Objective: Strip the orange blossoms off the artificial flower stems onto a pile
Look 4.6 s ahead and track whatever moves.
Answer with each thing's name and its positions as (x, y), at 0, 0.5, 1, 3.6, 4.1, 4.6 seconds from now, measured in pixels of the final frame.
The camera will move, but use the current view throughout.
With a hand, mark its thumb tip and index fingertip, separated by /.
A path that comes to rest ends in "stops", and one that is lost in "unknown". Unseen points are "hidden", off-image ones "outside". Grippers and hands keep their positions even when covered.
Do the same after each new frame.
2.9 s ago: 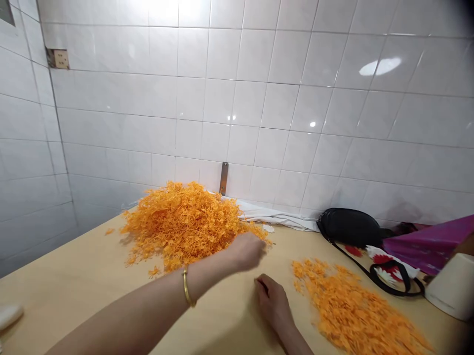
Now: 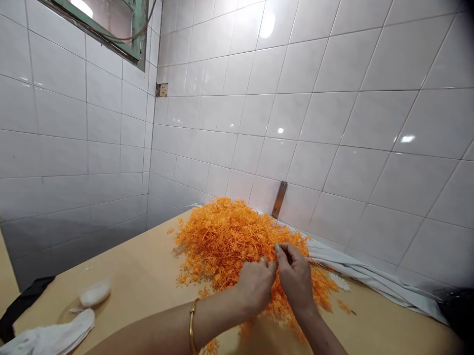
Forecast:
orange artificial flower stem: hidden hidden (291, 305) hidden hidden outside
left hand: (266, 288)/(275, 272) (260, 268)/(272, 259) (254, 258)/(254, 254) unknown
right hand: (276, 246)/(274, 255) (274, 254)/(273, 257) (281, 257)/(283, 264) unknown

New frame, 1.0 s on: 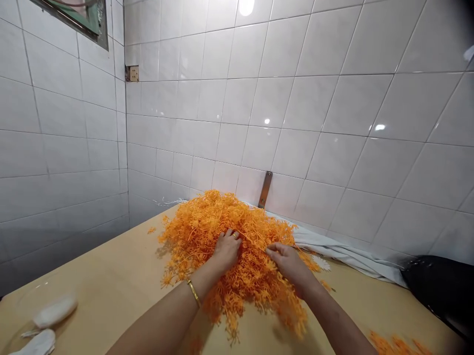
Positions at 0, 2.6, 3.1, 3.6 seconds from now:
orange artificial flower stem: (276, 294) hidden hidden outside

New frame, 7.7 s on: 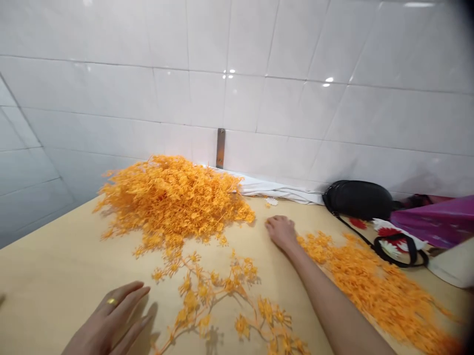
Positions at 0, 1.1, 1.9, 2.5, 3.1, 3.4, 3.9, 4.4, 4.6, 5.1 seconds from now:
orange artificial flower stem: (218, 296) (218, 296) (258, 320) (253, 325) (255, 317) (264, 334) (265, 337) (255, 332) (255, 328) (253, 337)
left hand: (145, 320)/(152, 291) (216, 263)/(213, 257) (247, 253)/(244, 253) (251, 266)/(247, 267) (250, 267)/(246, 273) (258, 271)/(257, 278) (261, 272)/(257, 285) (246, 257)/(246, 258) (248, 261)/(247, 262) (251, 264)/(245, 267)
right hand: (270, 224)/(268, 223) (267, 283)/(274, 293) (261, 243)/(262, 250) (256, 249)/(252, 245) (292, 231)/(292, 239) (275, 250)/(272, 244) (277, 240)/(277, 253) (268, 251)/(263, 252) (253, 259)/(256, 273) (289, 236)/(286, 245)

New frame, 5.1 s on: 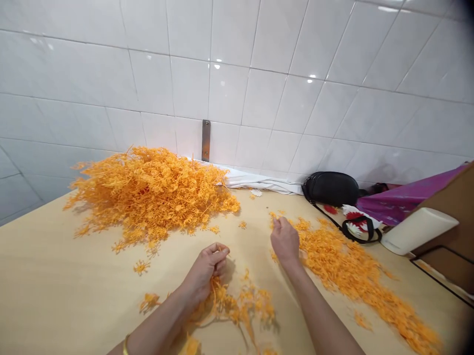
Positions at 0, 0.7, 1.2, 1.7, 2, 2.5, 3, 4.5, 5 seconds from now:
orange artificial flower stem: (231, 306) (235, 295) (240, 299) (241, 301) (240, 306) (239, 300) (235, 305) (234, 307) (237, 311)
left hand: (233, 247)/(228, 250) (233, 235)/(230, 234) (236, 248)/(233, 246) (234, 248)/(228, 250) (238, 254)/(231, 258) (231, 238)/(233, 247) (219, 229)/(240, 240) (235, 257)/(232, 251) (240, 253)/(238, 260)
right hand: (269, 221)/(266, 229) (244, 237)/(237, 241) (237, 244)/(240, 249) (235, 249)/(239, 253) (269, 228)/(271, 236) (236, 250)/(242, 247) (229, 262)/(223, 252) (231, 251)/(230, 256) (254, 236)/(254, 244)

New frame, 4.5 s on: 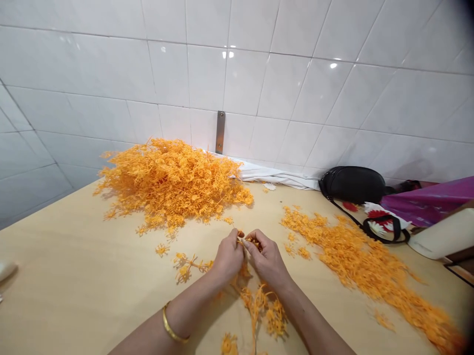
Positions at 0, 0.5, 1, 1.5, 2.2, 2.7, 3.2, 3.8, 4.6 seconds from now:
orange artificial flower stem: (248, 294) (252, 298) (247, 284) (247, 284) (254, 287) (250, 283) (242, 287) (246, 288) (257, 289)
left hand: (248, 247)/(245, 242) (254, 244)/(252, 250) (237, 226)/(240, 227) (251, 237)/(249, 238) (248, 234)/(244, 238) (241, 231)/(236, 234) (242, 231)/(237, 234) (249, 239)/(241, 239) (256, 242)/(249, 244)
right hand: (246, 241)/(244, 246) (269, 228)/(268, 237) (272, 230)/(268, 232) (249, 244)/(250, 247) (266, 229)/(261, 225) (253, 238)/(252, 237) (243, 248)/(246, 242) (254, 235)/(254, 234) (300, 220)/(295, 224)

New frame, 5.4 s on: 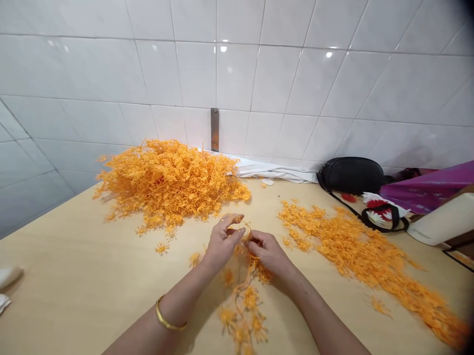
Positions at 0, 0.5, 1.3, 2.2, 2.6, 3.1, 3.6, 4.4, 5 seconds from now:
orange artificial flower stem: (241, 286) (239, 251) (245, 267) (250, 273) (250, 281) (252, 287) (254, 293) (255, 294) (253, 290)
left hand: (245, 230)/(245, 220) (257, 235)/(256, 234) (248, 232)/(251, 229) (249, 219)/(249, 216) (250, 219)/(254, 224) (257, 224)/(253, 232) (273, 232)/(273, 242) (273, 240)/(272, 253) (248, 219)/(260, 229)
right hand: (250, 243)/(252, 252) (257, 248)/(246, 238) (265, 225)/(264, 232) (260, 231)/(257, 235) (261, 227)/(261, 237) (274, 221)/(273, 221) (276, 220)/(278, 230) (281, 217)/(280, 226) (278, 224)/(279, 225)

